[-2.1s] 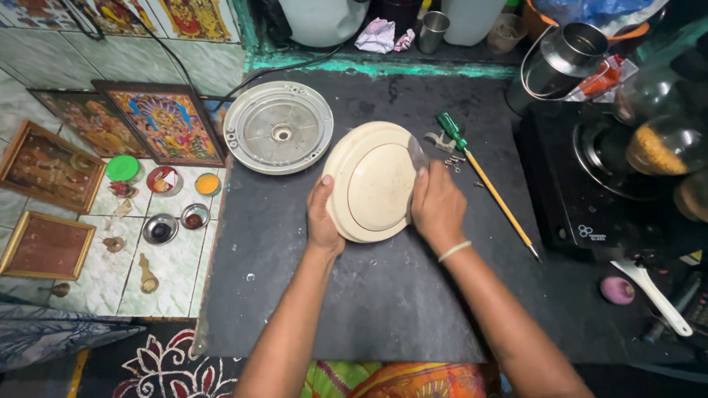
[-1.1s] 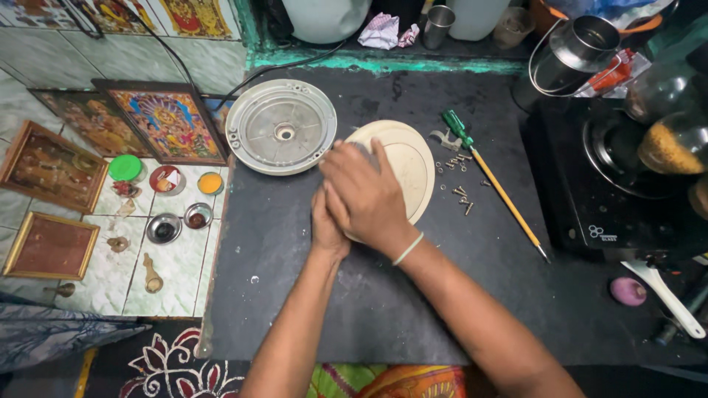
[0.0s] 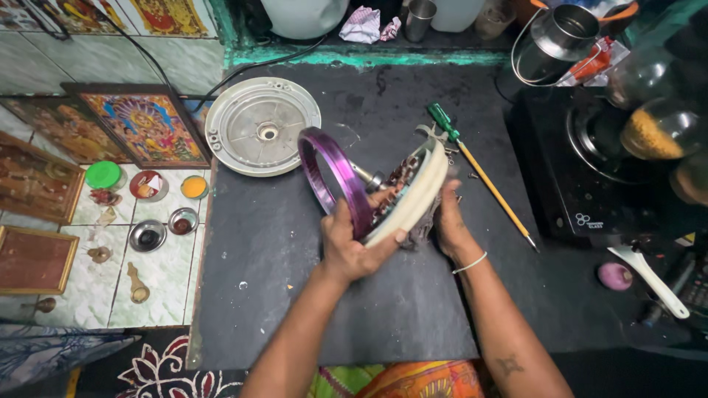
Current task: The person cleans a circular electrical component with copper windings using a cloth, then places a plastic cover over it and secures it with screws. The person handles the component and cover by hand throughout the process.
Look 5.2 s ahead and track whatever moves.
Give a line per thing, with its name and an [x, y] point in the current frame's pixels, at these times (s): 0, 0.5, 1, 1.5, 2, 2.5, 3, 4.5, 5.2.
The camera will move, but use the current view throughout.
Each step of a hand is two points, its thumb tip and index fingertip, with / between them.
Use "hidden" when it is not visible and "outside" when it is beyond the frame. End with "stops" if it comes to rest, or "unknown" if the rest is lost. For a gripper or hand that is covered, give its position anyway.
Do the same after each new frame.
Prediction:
round fan motor body with copper windings: [407, 195] [397, 204] [390, 199] [388, 199] [384, 200] [380, 198] [377, 198] [384, 200] [378, 202]
purple ring: [333, 180] [392, 189] [390, 196] [389, 195] [386, 197] [382, 195] [379, 195] [385, 198] [380, 199]
grey cloth: [427, 221] [458, 227] [460, 221] [484, 190] [501, 194] stops
left hand: [402, 228]/[373, 192] [416, 255]/[405, 212] [406, 256]/[410, 224] [342, 177]/[337, 174] [346, 168]/[341, 166] [338, 159]/[341, 162] [339, 159]/[347, 165] [352, 155]/[341, 154] [365, 155]/[342, 157]
right hand: [446, 184]/[418, 177] [461, 181]/[447, 180] [472, 183]/[475, 174] [489, 182]/[504, 165] [422, 184]/[427, 176] [425, 187]/[431, 192] [383, 186]/[403, 174] [381, 133]/[399, 162] [405, 149]/[404, 161]

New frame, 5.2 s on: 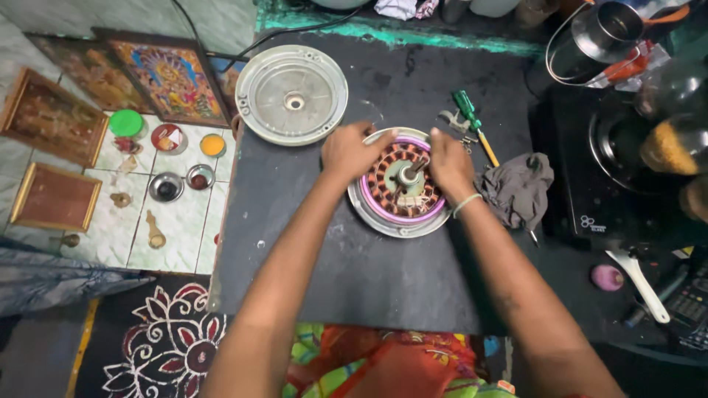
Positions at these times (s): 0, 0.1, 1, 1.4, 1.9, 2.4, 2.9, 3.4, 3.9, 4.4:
round fan motor body with copper windings: [400, 182] [404, 181] [407, 184] [409, 184] [410, 180] [407, 180] [409, 177] [411, 179] [410, 159] [412, 158]
purple ring: [403, 179] [406, 178] [408, 180] [410, 180] [410, 176] [408, 177] [410, 173] [411, 176] [409, 156] [412, 154]
grey cloth: [517, 190] [517, 190] [517, 190] [517, 190] [517, 190] [517, 190] [517, 190] [517, 190] [517, 190] [540, 194]
left hand: [395, 134]/[372, 133] [389, 125]/[369, 126] [382, 128]/[371, 149] [377, 129]/[368, 142] [382, 137]/[370, 144] [384, 129]/[372, 142] [385, 126]/[371, 133] [401, 240]/[364, 152] [393, 205]/[374, 139] [407, 193]/[383, 139]
right hand: [436, 133]/[432, 145] [448, 145]/[439, 154] [425, 118]/[438, 151] [444, 136]/[442, 151] [451, 124]/[450, 140] [433, 121]/[435, 149] [447, 124]/[446, 130] [433, 235]/[473, 171] [433, 211]/[470, 156] [559, 191]/[564, 166]

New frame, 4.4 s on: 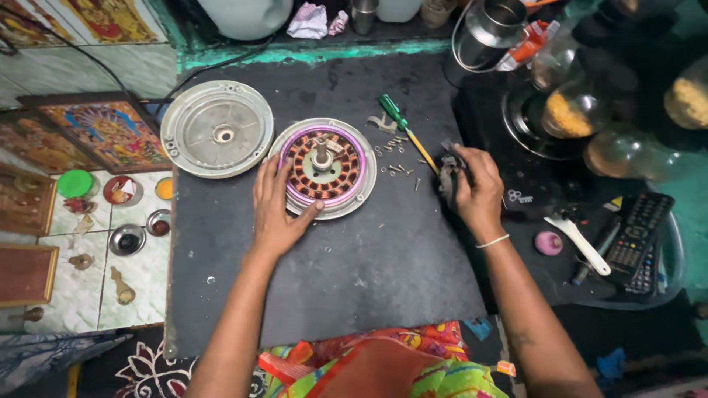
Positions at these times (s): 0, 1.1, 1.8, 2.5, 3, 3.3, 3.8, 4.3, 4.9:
round fan motor body with copper windings: [323, 168] [285, 206] [301, 193] [335, 171] [321, 176] [313, 224] stops
purple ring: [322, 165] [281, 207] [303, 192] [335, 171] [329, 169] stops
cream round motor cover with centre hole: [217, 129] [217, 129] [217, 129] [217, 129] [217, 129] [221, 123] [223, 111] [338, 127] [341, 142]
grey cloth: [449, 177] [352, 177] [367, 224] [394, 186] [434, 120] [431, 135] [420, 164] stops
left hand: [323, 202]/[288, 157] [290, 180]/[294, 193] [317, 163]/[319, 171] [355, 144]/[350, 153] [307, 162]/[296, 148] [237, 178]/[220, 143] [228, 167]/[234, 129] [253, 137]/[283, 123] [276, 132]/[272, 123]
right hand: [461, 171]/[457, 147] [356, 208]/[348, 183] [386, 233]/[365, 214] [408, 194]/[392, 173] [445, 154]/[443, 126] [436, 157]/[444, 126] [398, 149]/[405, 117] [403, 107]/[378, 84] [375, 119]/[367, 111]

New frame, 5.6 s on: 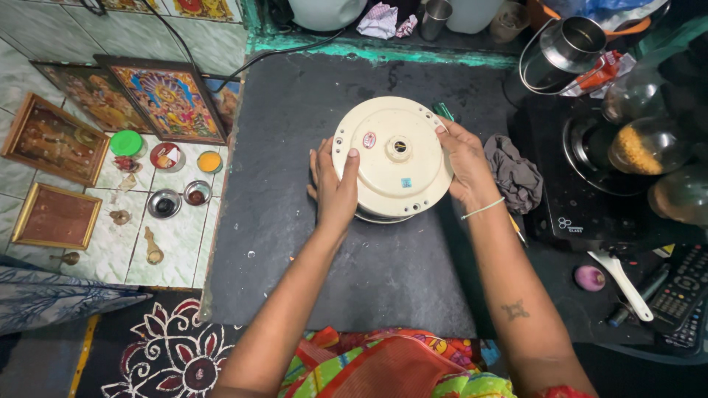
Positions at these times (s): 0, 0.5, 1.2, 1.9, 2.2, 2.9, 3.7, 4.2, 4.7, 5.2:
cream round motor cover with centre hole: [393, 155] [393, 154] [389, 153] [389, 165] [388, 166] [383, 167] [383, 173] [382, 173] [382, 179] [385, 181]
left hand: [355, 155]/[335, 140] [356, 149]/[336, 135] [353, 138]/[343, 122] [352, 155]/[343, 137] [352, 156]/[341, 140] [338, 146]/[337, 138] [342, 148]/[340, 136] [353, 150]/[344, 134] [357, 157]/[342, 139] [341, 152]/[345, 138]
right hand: [436, 128]/[427, 118] [439, 132]/[431, 122] [438, 133]/[429, 124] [437, 151]/[431, 139] [435, 149]/[429, 136] [425, 139]/[420, 131] [424, 146]/[418, 139] [425, 151]/[420, 143] stops

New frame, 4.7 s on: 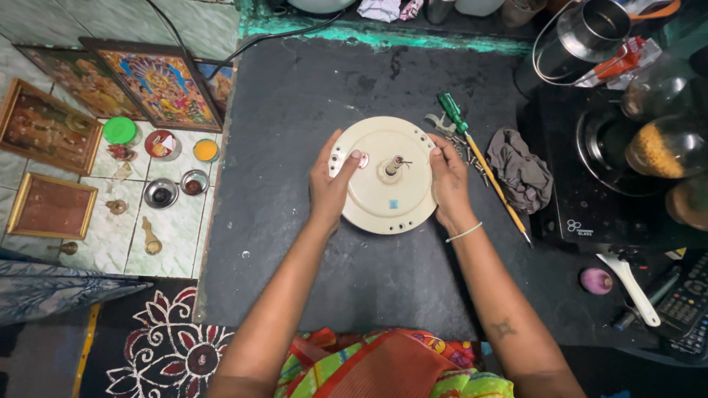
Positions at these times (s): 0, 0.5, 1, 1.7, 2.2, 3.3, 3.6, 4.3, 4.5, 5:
cream round motor cover with centre hole: [385, 175] [388, 176] [385, 178] [386, 179] [387, 180] [393, 176] [393, 175] [389, 180] [390, 177] [400, 179]
left hand: [358, 153]/[341, 133] [340, 149]/[345, 131] [339, 151]/[345, 132] [335, 151]/[345, 134] [334, 152]/[345, 134] [335, 128]/[343, 158] [346, 127]/[345, 164] [353, 133]/[342, 166] [352, 132]/[341, 162] [373, 176]/[366, 144]
right hand: [433, 150]/[425, 139] [435, 148]/[423, 137] [434, 153]/[427, 140] [435, 159]/[430, 145] [435, 158]/[429, 145] [423, 112]/[418, 139] [418, 114]/[418, 143] [428, 120]/[430, 150] [431, 121]/[433, 150] [443, 126]/[438, 153]

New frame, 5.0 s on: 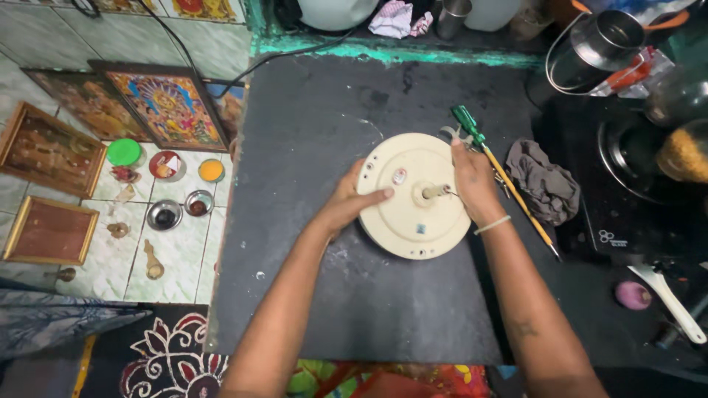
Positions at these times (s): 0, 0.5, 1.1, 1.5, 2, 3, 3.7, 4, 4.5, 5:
cream round motor cover with centre hole: [416, 196] [421, 201] [420, 208] [422, 209] [422, 213] [413, 208] stops
left hand: [390, 193]/[381, 162] [395, 224]/[391, 153] [394, 218]/[386, 163] [394, 215]/[391, 168] [391, 225]/[391, 170] [388, 208]/[388, 170] [382, 183]/[382, 169] [362, 166]/[380, 170] [356, 164]/[381, 179] [371, 169]/[377, 165]
right hand: [457, 142]/[452, 169] [487, 153]/[461, 163] [470, 156]/[461, 187] [467, 157]/[448, 185] [504, 152]/[453, 172] [460, 158]/[445, 187] [460, 162]/[443, 175] [458, 164]/[440, 182] stops

